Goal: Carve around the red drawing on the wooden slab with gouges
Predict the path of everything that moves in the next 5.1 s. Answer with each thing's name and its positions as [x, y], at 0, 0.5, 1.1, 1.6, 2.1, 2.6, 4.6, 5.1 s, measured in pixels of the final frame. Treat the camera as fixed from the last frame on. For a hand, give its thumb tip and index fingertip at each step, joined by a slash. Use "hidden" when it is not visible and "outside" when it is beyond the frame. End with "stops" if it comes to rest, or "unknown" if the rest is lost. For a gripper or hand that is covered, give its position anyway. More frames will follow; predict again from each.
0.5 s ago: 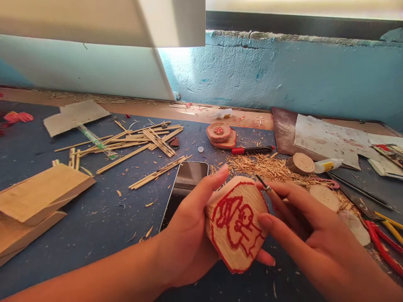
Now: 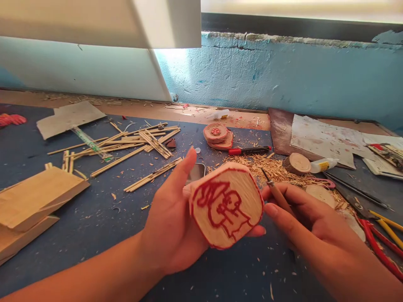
wooden slab with red drawing: [226, 206] [224, 197] [222, 195] [237, 208] [237, 220] [237, 215] [242, 216] [243, 216]
wooden-handled gouge: [282, 209] [284, 211] [268, 229] [287, 203] [266, 231] [260, 230] hidden hidden
left hand: [214, 142]/[262, 180] [229, 163]/[253, 170] [223, 162]/[252, 163] [267, 231]/[249, 197] [238, 259]/[231, 183] [237, 252]/[234, 187] [242, 257]/[231, 204] [246, 260]/[231, 209]

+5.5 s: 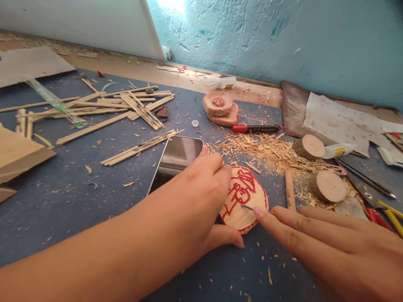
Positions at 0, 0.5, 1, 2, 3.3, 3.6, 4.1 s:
wooden-handled gouge: hidden [253, 208] [257, 212] [261, 217] [261, 215] [258, 213] [251, 209]

